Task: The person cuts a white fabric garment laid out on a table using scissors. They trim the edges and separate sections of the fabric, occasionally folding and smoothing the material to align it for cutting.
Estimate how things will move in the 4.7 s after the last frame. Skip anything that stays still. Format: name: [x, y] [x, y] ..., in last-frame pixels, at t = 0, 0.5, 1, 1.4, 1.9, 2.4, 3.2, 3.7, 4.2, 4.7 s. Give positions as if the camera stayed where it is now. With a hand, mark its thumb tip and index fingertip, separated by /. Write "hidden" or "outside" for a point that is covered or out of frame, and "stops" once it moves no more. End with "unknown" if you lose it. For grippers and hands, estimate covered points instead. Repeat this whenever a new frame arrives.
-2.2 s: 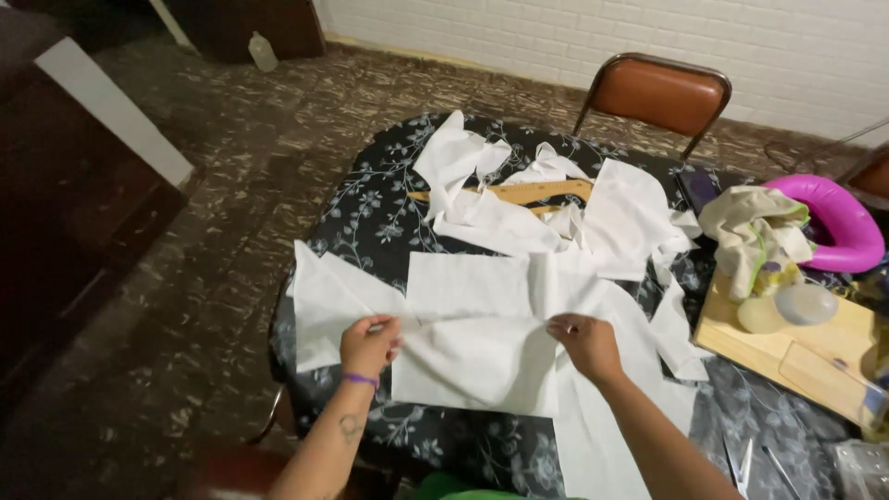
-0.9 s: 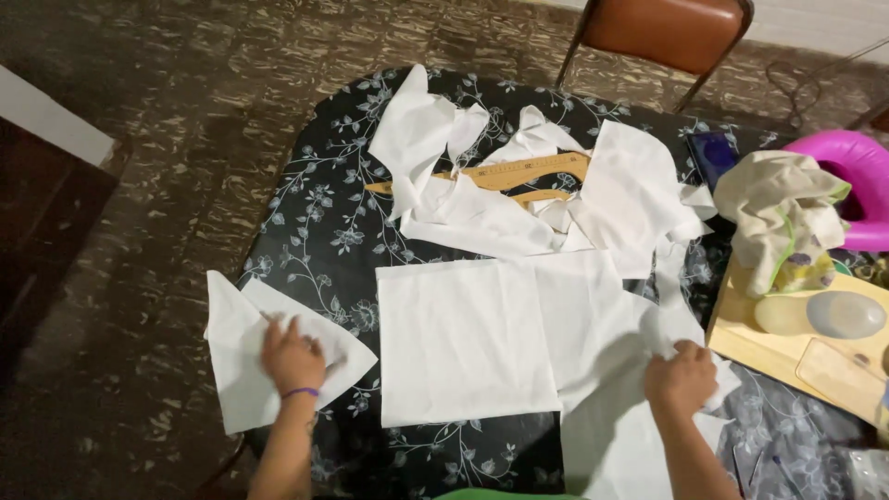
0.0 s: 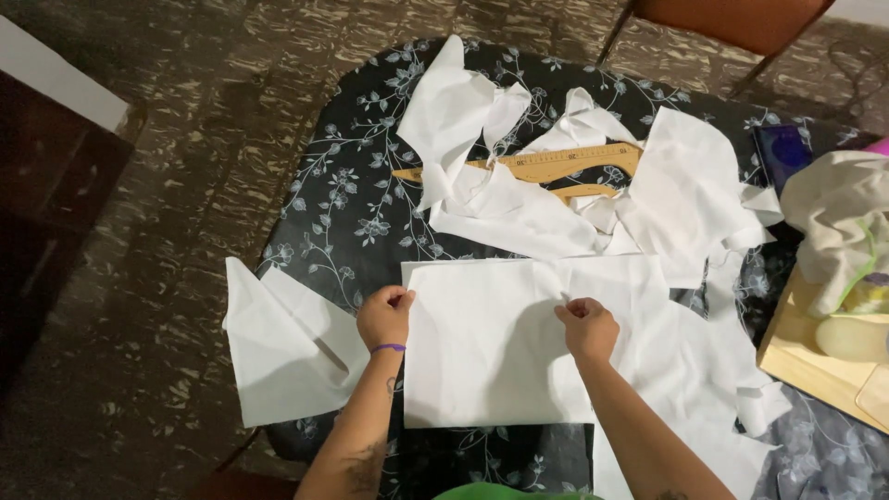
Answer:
left hand: [412, 294]/[406, 294] [410, 291]/[402, 290] [409, 292]/[401, 290] [410, 291]/[401, 290] [413, 345]/[398, 338] [412, 410]/[410, 414] [407, 412]/[397, 416] [424, 302]/[410, 285] [413, 285]/[405, 284] [409, 279]/[402, 280]
right hand: [558, 312]/[568, 313] [556, 307]/[571, 309] [555, 298]/[577, 304] [565, 283]/[583, 286] [571, 333]/[593, 332] [583, 407]/[585, 409] [580, 415]/[589, 415] [561, 295]/[576, 283] [562, 280]/[570, 282] [563, 279]/[568, 280]

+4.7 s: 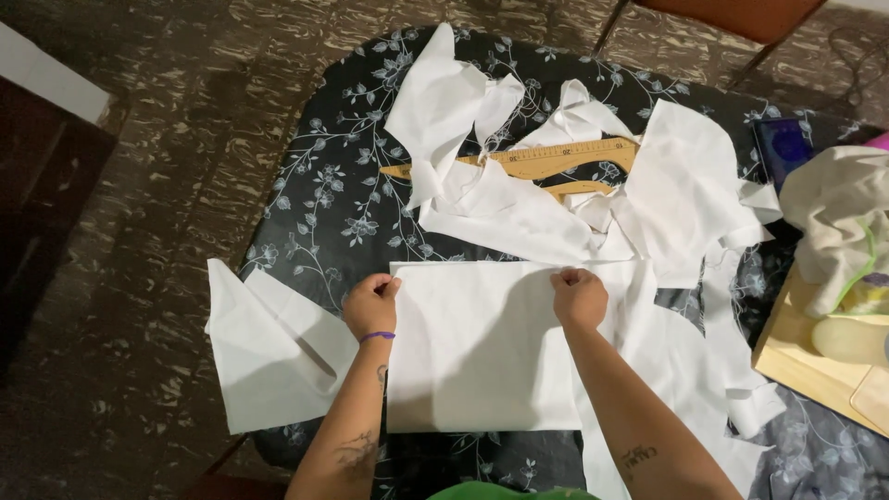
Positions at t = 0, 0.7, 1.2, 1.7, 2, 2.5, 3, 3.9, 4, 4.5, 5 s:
metal scissors: outside outside outside outside outside outside outside outside outside outside [605, 496]
left hand: [397, 282]/[390, 282] [509, 413]/[513, 371] [511, 430]/[511, 383] [557, 495]/[572, 440] outside/[569, 439] outside/[570, 441] outside/[566, 436] outside/[564, 434] outside/[564, 433] outside/[563, 436] outside/[564, 438]
right hand: [555, 280]/[560, 281] [489, 445]/[510, 390] [636, 496]/[640, 469] outside outside outside outside outside outside outside [571, 486]/[565, 478]

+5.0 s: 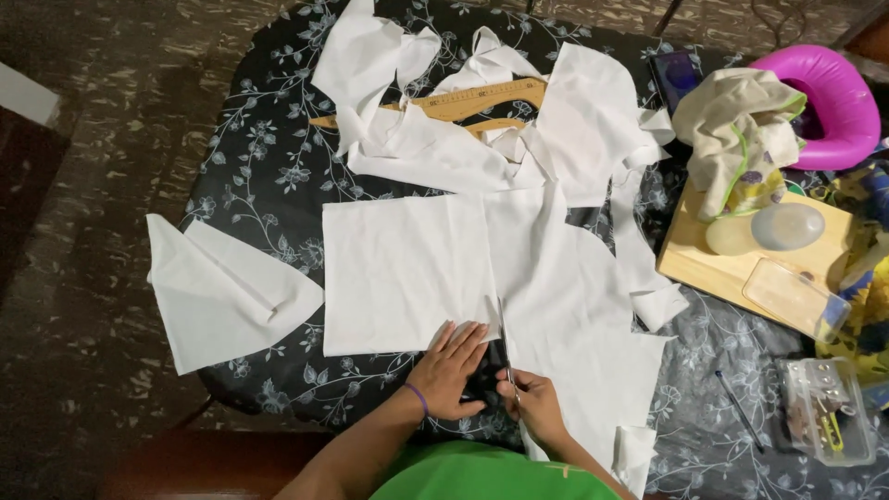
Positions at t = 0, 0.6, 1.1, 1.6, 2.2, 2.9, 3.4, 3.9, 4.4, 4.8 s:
metal scissors: [510, 365] [508, 364] [507, 342] [503, 335] [502, 323] [503, 317] [498, 294] [498, 294] [495, 272] [494, 272]
right hand: [498, 382]/[496, 381] [493, 380]/[499, 393] [499, 360]/[501, 373] [491, 354]/[505, 374] [492, 339]/[504, 358] [487, 333]/[497, 349] [486, 310]/[505, 331] [482, 312]/[489, 325] [479, 289]/[488, 305] [476, 290]/[480, 300]

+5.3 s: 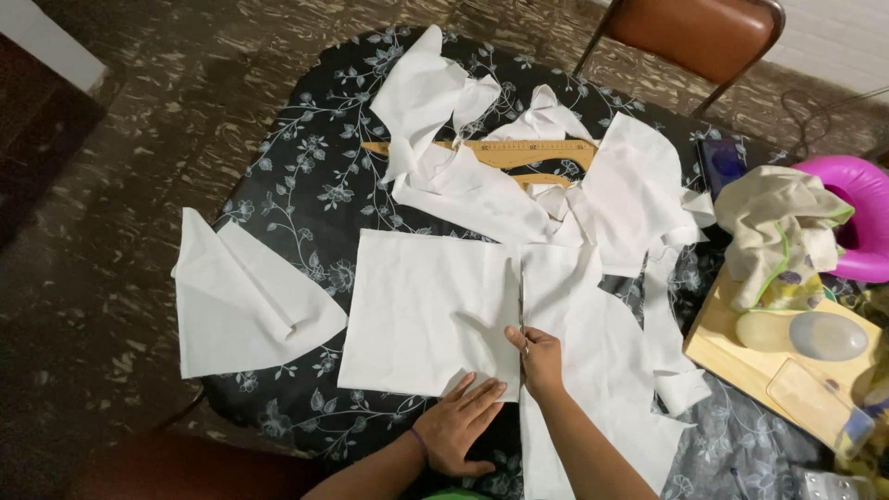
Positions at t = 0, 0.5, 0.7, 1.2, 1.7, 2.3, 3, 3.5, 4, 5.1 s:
metal scissors: [522, 317] [522, 310] [522, 310] [523, 301] [521, 303] [519, 302] [523, 352] [535, 377] [538, 340] [550, 375]
left hand: [495, 470]/[504, 398] [495, 469]/[505, 399] [495, 469]/[504, 399] [495, 472]/[503, 406] [494, 473]/[502, 408] [491, 475]/[503, 413] [491, 466]/[496, 427] [389, 356]/[377, 326] [371, 361]/[368, 346] [377, 322]/[379, 313]
right hand: [504, 327]/[519, 351] [503, 322]/[510, 337] [502, 324]/[517, 341] [504, 312]/[538, 336] [503, 315]/[516, 334] [502, 311]/[525, 333] [505, 363]/[532, 381] [513, 400]/[528, 404] [514, 375]/[535, 374] [486, 367]/[489, 335]

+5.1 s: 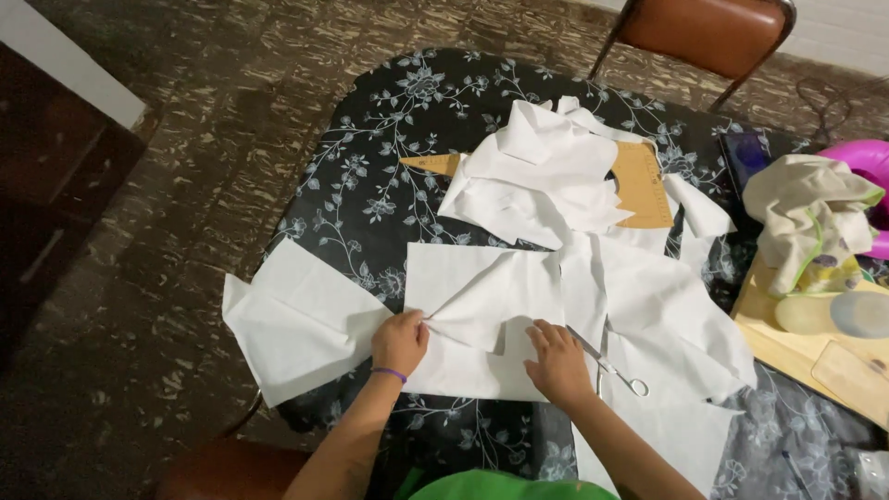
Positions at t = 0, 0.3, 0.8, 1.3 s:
left hand: [423, 324]/[424, 316] [406, 301]/[404, 300] [421, 257]/[413, 257] [414, 251]/[411, 255]
right hand: [530, 362]/[531, 331] [523, 334]/[528, 307] [528, 267]/[526, 251] [531, 255]/[530, 256]

